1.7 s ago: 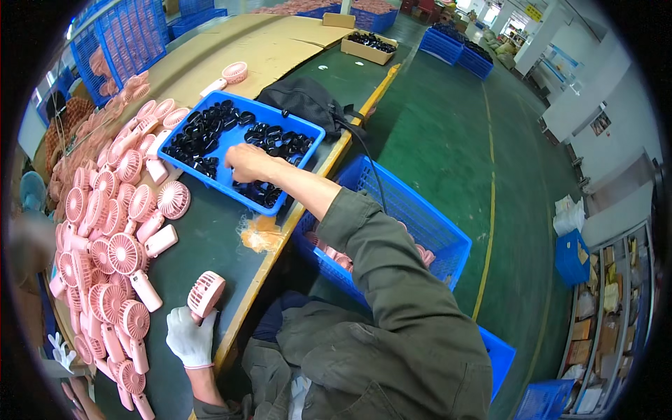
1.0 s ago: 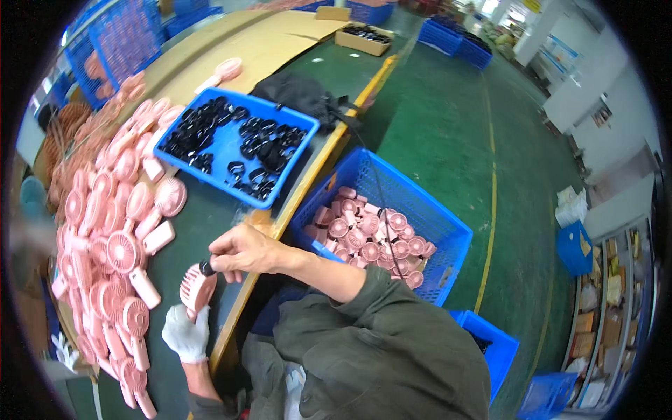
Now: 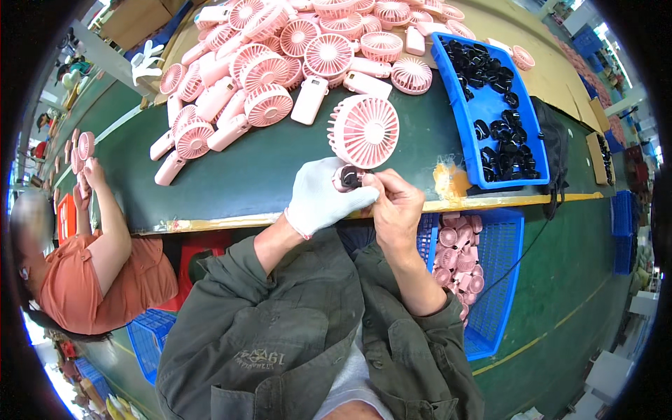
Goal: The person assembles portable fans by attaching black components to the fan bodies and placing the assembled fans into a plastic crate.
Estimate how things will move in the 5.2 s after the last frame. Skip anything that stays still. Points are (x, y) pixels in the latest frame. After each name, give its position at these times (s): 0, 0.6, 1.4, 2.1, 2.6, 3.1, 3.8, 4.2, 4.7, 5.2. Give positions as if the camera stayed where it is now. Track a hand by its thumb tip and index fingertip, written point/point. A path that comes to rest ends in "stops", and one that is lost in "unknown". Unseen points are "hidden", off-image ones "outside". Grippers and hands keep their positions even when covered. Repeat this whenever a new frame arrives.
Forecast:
pink portable fan: (359, 147) (323, 136) (344, 133) (351, 146) (402, 180) (472, 258) hidden hidden hidden hidden
pink portable fan: (320, 73) (320, 73) (320, 73) (320, 73) (320, 73) (317, 71) (384, 163) (383, 167) (348, 138) (350, 163)
black plastic clip: (351, 178) (313, 158) (331, 152) (348, 157) (386, 195) hidden hidden hidden hidden hidden
black plastic clip: hidden hidden hidden hidden hidden hidden hidden (487, 111) (400, 163) (393, 174)
left hand: (376, 187)/(359, 180) (349, 147)/(346, 163) (348, 150)/(347, 161) (332, 154)/(362, 165) (368, 178)/(377, 204) (328, 101)/(306, 87) (375, 179)/(364, 161) (375, 177)/(366, 163) (344, 149)/(350, 152) (291, 165)/(329, 164)
right hand: (364, 177)/(360, 183) (385, 409)/(369, 371) (265, 379)/(263, 347) (393, 164)/(377, 171) (372, 198)/(384, 167) (469, 254)/(463, 249) (484, 132)/(484, 131) (490, 124)/(489, 121) (407, 170)/(408, 161) (338, 203)/(346, 187)

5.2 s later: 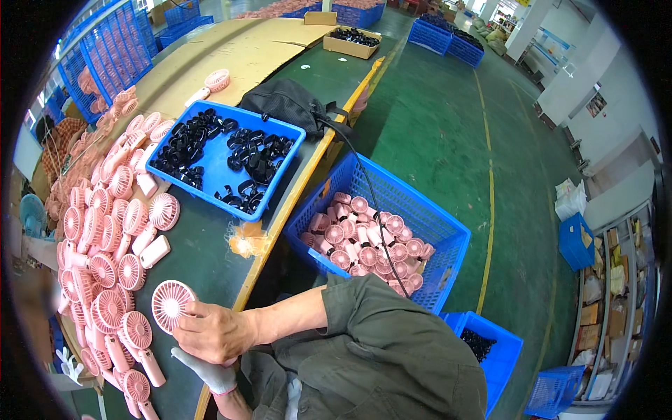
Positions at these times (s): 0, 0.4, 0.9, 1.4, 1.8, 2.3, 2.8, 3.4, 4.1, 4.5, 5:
pink portable fan: (184, 317) (168, 327) (178, 313) (201, 318) (191, 303) (219, 299) (334, 264) hidden hidden hidden hidden
pink portable fan: hidden hidden (178, 279) (178, 279) (178, 279) (178, 279) (189, 271) (216, 279) (218, 281) (203, 281) (173, 306)
black plastic clip: (202, 295) (208, 302) (215, 309) (227, 301) (239, 293) hidden hidden hidden hidden hidden hidden
black plastic clip: hidden hidden hidden hidden hidden hidden hidden hidden (209, 178) (218, 255) (218, 318)
left hand: (171, 350)/(187, 324) (170, 349)/(179, 331) (189, 313)/(224, 309) (190, 325)/(198, 307) (211, 309)/(250, 304) (247, 307)/(222, 296) (205, 282)/(189, 282) (228, 288)/(209, 291) (228, 291)/(212, 295) (213, 289)/(207, 296) (191, 317)/(200, 303)
right hand: (195, 350)/(188, 338) (199, 360)/(191, 347) (215, 291)/(216, 314) (208, 334)/(193, 308) (237, 306)/(208, 290) (274, 284)/(251, 275) (348, 244)/(349, 251) (212, 195)/(221, 193) (211, 186)/(213, 182) (226, 270)/(220, 252) (228, 322)/(218, 310)

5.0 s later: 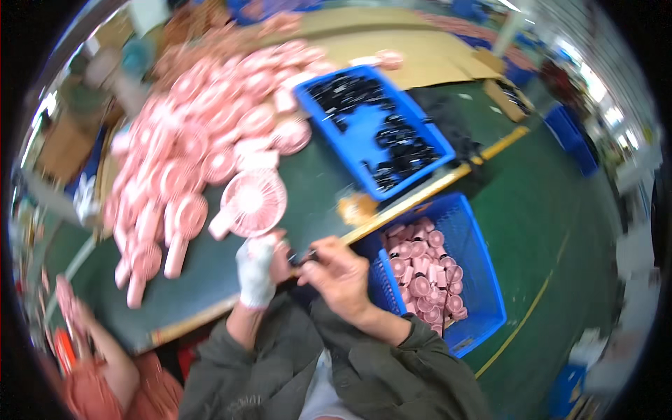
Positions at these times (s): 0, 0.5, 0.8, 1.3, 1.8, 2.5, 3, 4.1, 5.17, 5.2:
pink portable fan: (259, 220) (283, 223) (284, 215) (316, 230) (341, 242) (409, 266) hidden hidden hidden hidden
pink portable fan: (225, 217) (225, 217) (225, 217) (225, 217) (225, 217) (240, 199) (281, 210) (284, 224) (233, 239) (232, 239)
black plastic clip: (300, 258) (283, 250) (280, 240) (313, 242) (336, 252) hidden hidden hidden hidden hidden
black plastic clip: hidden hidden hidden hidden hidden hidden hidden (335, 196) (269, 253) (269, 252)
left hand: (268, 241)/(282, 234) (301, 247)/(295, 246) (291, 232)/(291, 238) (293, 225)/(324, 250) (313, 248)/(333, 278) (249, 208)/(233, 201) (281, 229)/(263, 222) (271, 233)/(255, 242) (288, 252)/(282, 249) (286, 250)/(280, 248)
right hand: (307, 267)/(306, 252) (310, 247)/(302, 252) (313, 232)/(301, 237) (317, 227)/(303, 232) (338, 268)/(310, 230) (425, 256)/(409, 261) (374, 168)/(377, 167) (335, 222)/(341, 196) (292, 249)/(287, 255) (295, 246)/(289, 254)

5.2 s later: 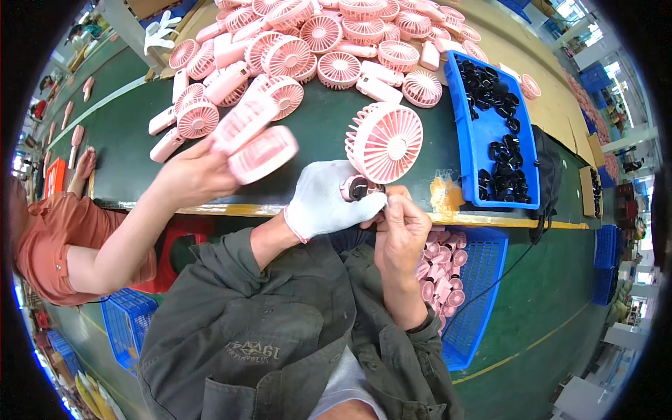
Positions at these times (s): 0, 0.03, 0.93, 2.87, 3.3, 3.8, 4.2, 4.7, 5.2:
pink portable fan: (376, 160) (374, 158) (413, 205) hidden hidden hidden hidden hidden hidden
pink portable fan: hidden hidden (392, 142) (413, 172) (411, 169) (374, 152) (385, 154) (391, 167) (401, 199)
black plastic clip: (359, 188) (358, 187) (396, 211) hidden hidden hidden hidden hidden hidden
black plastic clip: hidden hidden hidden hidden (488, 132) (433, 187) (410, 220) (373, 193) (395, 207)
left hand: (382, 200)/(372, 191) (381, 196)/(370, 189) (392, 184)/(385, 232) (401, 187)/(382, 170) (399, 182)/(380, 170) (374, 169)/(371, 162) (391, 190)/(391, 185) (395, 199)/(389, 195) (388, 179)/(399, 221)
right hand: (387, 200)/(376, 201) (391, 198)/(377, 201) (388, 211)/(405, 179) (480, 144)/(478, 146) (484, 138)/(493, 125) (426, 186)/(436, 172) (411, 226)/(419, 206) (412, 205)/(393, 211) (419, 202)/(389, 199)

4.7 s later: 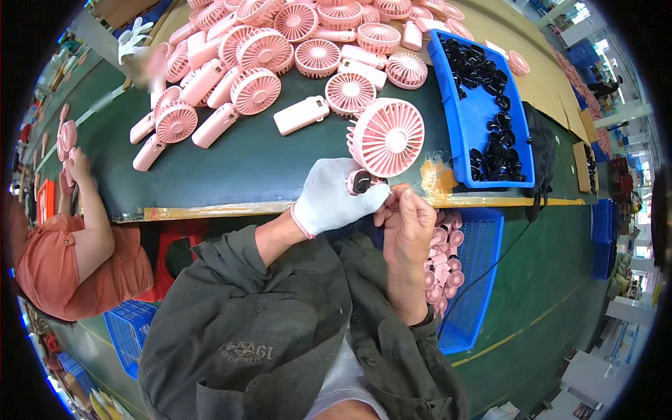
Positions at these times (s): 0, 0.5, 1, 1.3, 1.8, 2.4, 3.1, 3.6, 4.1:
pink portable fan: (378, 153) (391, 186) (422, 209) (439, 214) (458, 244) hidden hidden hidden hidden
pink portable fan: (329, 104) (329, 104) (329, 104) (329, 104) (329, 104) (337, 104) (361, 144) (359, 146) (354, 141)
black plastic clip: (361, 182) (385, 194) (403, 212) (422, 219) (451, 234) hidden hidden hidden hidden
black plastic clip: hidden hidden hidden hidden hidden hidden hidden (502, 124) (399, 156)
left hand: (384, 186)/(378, 183) (376, 166)/(391, 208) (396, 189)/(398, 220) (409, 217)/(405, 228) (389, 198)/(386, 163) (348, 123)/(322, 110) (354, 159)/(339, 141) (353, 160)/(338, 143) (346, 155)/(326, 150)
right hand: (403, 191)/(384, 198) (410, 188)/(379, 187) (397, 216)/(400, 179) (437, 243)/(399, 182) (453, 241)/(446, 222) (477, 209)/(471, 213) (488, 122)/(484, 120) (507, 127)/(505, 121) (405, 157)/(403, 147)

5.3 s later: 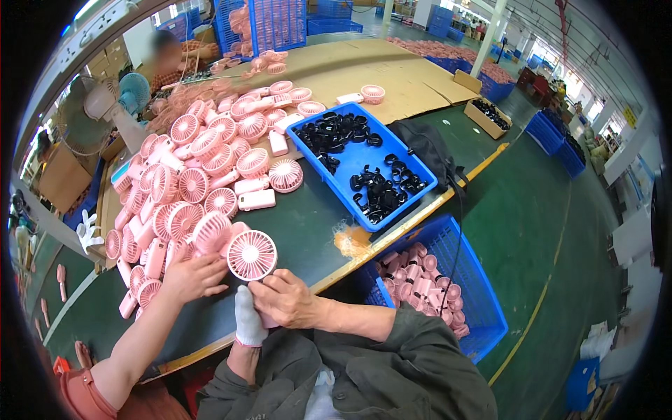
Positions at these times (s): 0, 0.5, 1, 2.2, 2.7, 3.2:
pink portable fan: (256, 272) (252, 277) (295, 273) (303, 276) (316, 276) (378, 289)
black plastic clip: hidden (247, 293) (298, 278) (306, 287) (320, 284) hidden
left hand: (237, 284)/(261, 282) (258, 287)/(268, 293) (276, 269)/(310, 288) (284, 273)/(315, 295) (301, 285)/(318, 292) (266, 290)/(248, 274)
right hand: (261, 304)/(258, 295) (287, 297)/(289, 289) (309, 263)/(296, 289) (302, 311)/(294, 284) (322, 296)/(301, 270) (362, 299)/(368, 290)

